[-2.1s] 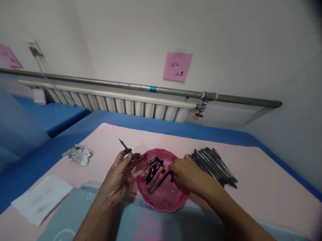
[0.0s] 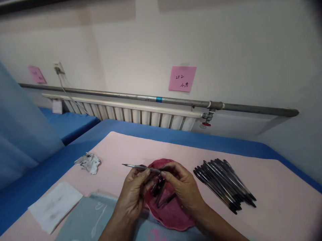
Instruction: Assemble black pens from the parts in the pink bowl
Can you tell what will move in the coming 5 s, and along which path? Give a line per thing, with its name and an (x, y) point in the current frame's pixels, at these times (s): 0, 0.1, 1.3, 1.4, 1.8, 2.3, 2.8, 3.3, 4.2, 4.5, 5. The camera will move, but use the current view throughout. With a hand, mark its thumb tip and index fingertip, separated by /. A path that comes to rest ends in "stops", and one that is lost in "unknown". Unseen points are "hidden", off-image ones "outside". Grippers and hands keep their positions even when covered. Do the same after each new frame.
black pen with clear barrel: (144, 169) (145, 169) (144, 169) (145, 169) (143, 168) (145, 173) (146, 174) (148, 174) (145, 174) (152, 174) (163, 177)
black rubber pen grip: hidden hidden hidden hidden hidden hidden hidden hidden hidden (169, 175) (174, 160)
left hand: (151, 169)/(147, 168) (152, 170)/(148, 168) (153, 169)/(147, 168) (153, 169)/(147, 169) (151, 168)/(145, 168) (151, 174)/(151, 168) (150, 175)/(149, 166) (151, 175)/(152, 166) (151, 174)/(154, 167) (156, 169)/(157, 172) (162, 177)/(163, 177)
right hand: (162, 171)/(162, 169) (162, 171)/(163, 170) (161, 178)/(159, 176) (162, 178)/(159, 176) (165, 176)/(161, 175) (189, 189)/(183, 193) (189, 190)/(184, 194) (188, 194)/(184, 199) unknown

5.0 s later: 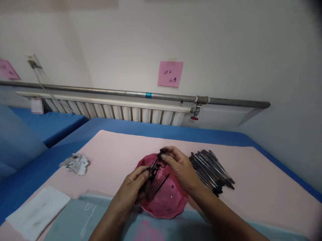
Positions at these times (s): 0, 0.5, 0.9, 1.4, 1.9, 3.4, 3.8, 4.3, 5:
black pen with clear barrel: (152, 171) (151, 171) (148, 172) (146, 173) (144, 174) (155, 186) (152, 186) (152, 184) (152, 180)
black rubber pen grip: (162, 153) (158, 158) (153, 163) (150, 163) (148, 164) (161, 180) (159, 179) (158, 176) (158, 174)
left hand: (151, 170)/(152, 171) (151, 170)/(152, 170) (151, 172)/(152, 174) (150, 168)/(150, 163) (147, 166)/(149, 171) (159, 181)/(161, 186) (158, 177)/(158, 187) (156, 174)/(154, 187) (156, 173)/(155, 184)
right hand: (163, 154)/(162, 150) (160, 157)/(159, 153) (155, 163)/(156, 155) (162, 161)/(160, 156) (169, 181)/(171, 190) (168, 173)/(165, 173) (165, 170)/(162, 167) (163, 169)/(161, 169) (162, 170)/(159, 168)

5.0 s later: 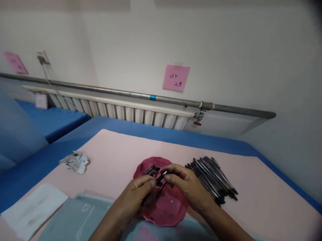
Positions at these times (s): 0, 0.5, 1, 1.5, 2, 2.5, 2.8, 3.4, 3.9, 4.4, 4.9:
black pen with clear barrel: (153, 185) (154, 184) (153, 181) (136, 169) (137, 171) (144, 174) (146, 175) (154, 178) (185, 180) (227, 179) hidden
black rubber pen grip: (159, 179) (160, 178) (158, 175) (141, 161) (143, 165) (150, 171) (150, 172) hidden hidden hidden hidden
clear pen cap with black clip: hidden hidden hidden (151, 170) (152, 171) (161, 163) (159, 166) (162, 169) (188, 163) (223, 166) hidden
left hand: (158, 178)/(156, 189) (157, 180)/(160, 186) (156, 179)/(162, 178) (139, 166)/(143, 164) (141, 168)/(146, 166) (146, 175)/(151, 174) (146, 176)/(152, 177) (147, 176)/(152, 172) (152, 175)/(153, 169) (150, 182)/(148, 174) (135, 153)/(137, 150)
right hand: (164, 174)/(161, 172) (164, 175)/(162, 170) (163, 174)/(163, 172) (163, 169)/(159, 170) (157, 173)/(155, 175) (164, 165)/(158, 162) (165, 168)/(157, 164) (160, 171)/(161, 163) (186, 174)/(181, 167) (224, 170)/(218, 167) (201, 165)/(194, 162)

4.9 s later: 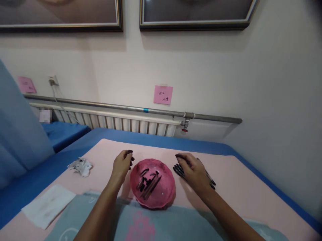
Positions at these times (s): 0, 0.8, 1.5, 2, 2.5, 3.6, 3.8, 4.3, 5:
clear pen barrel: (150, 186) (150, 186) (150, 186) (148, 186) (145, 176) (135, 169) (136, 168) (142, 168) (146, 171)
black ink refill: hidden (154, 187) (154, 187) hidden hidden hidden hidden (169, 150) (161, 156)
left hand: (132, 153)/(134, 152) (126, 159)/(126, 158) (130, 161)/(131, 160) (130, 161)/(132, 160) (148, 175)/(148, 174) (137, 165)/(139, 167) (140, 167)/(142, 166) (141, 170)/(145, 168) (145, 172)/(148, 169)
right hand: (179, 157)/(176, 156) (201, 169)/(197, 167) (175, 171)/(173, 173) (157, 181)/(153, 183) (151, 172)/(148, 176) (156, 162)/(152, 161) (156, 159)/(155, 156) (161, 152)/(159, 153) (154, 159)/(152, 159)

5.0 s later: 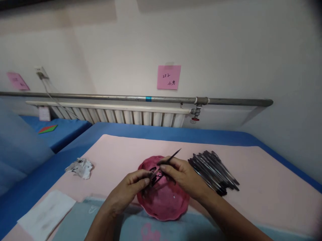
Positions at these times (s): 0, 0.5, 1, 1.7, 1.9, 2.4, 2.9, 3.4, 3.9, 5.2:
clear pen barrel: (152, 175) (139, 166) (138, 166) (139, 165) (139, 165) (140, 166) (141, 166) (139, 166) (134, 165) (139, 169)
black ink refill: (170, 159) (133, 151) (132, 152) (126, 159) (126, 160) (126, 161) (127, 161) (127, 159) (125, 153) (144, 156)
left hand: (150, 179)/(154, 173) (139, 164)/(139, 161) (140, 164)/(138, 160) (143, 165)/(138, 163) (145, 165)/(140, 164) (146, 165)/(140, 164) (147, 166)/(140, 165) (146, 165)/(140, 165) (140, 164)/(137, 160) (143, 164)/(142, 173)
right hand: (162, 164)/(159, 162) (167, 167)/(163, 170) (167, 175)/(163, 178) (156, 169)/(157, 166) (155, 170)/(156, 167) (155, 169)/(153, 174) (154, 175)/(152, 174) (153, 175)/(153, 177) (157, 167)/(156, 168) (158, 180)/(154, 184)

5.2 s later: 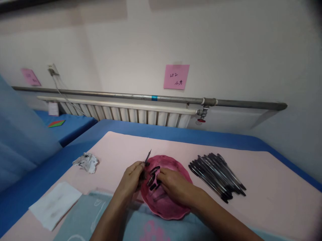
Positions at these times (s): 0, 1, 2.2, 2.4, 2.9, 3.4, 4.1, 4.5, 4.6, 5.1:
clear pen barrel: (144, 167) (154, 174) (144, 167) (142, 167) (142, 167) (140, 167) (139, 166) (140, 167) stops
black rubber pen grip: (158, 181) (161, 167) (149, 158) (147, 158) (146, 158) (144, 158) (144, 157) (145, 158) stops
left hand: (148, 162)/(146, 171) (159, 171)/(159, 172) (148, 161)/(149, 164) (146, 161)/(146, 164) (145, 161)/(145, 164) (145, 160)/(143, 165) (143, 160)/(143, 165) (144, 161)/(144, 165) stops
right hand: (162, 180)/(158, 183) (162, 164)/(162, 165) (171, 158)/(170, 160) (165, 167)/(163, 170) (158, 172)/(154, 174) (166, 168)/(162, 169) (170, 173)/(167, 177) (167, 172)/(162, 172) (168, 170)/(164, 171) (161, 177)/(159, 181)

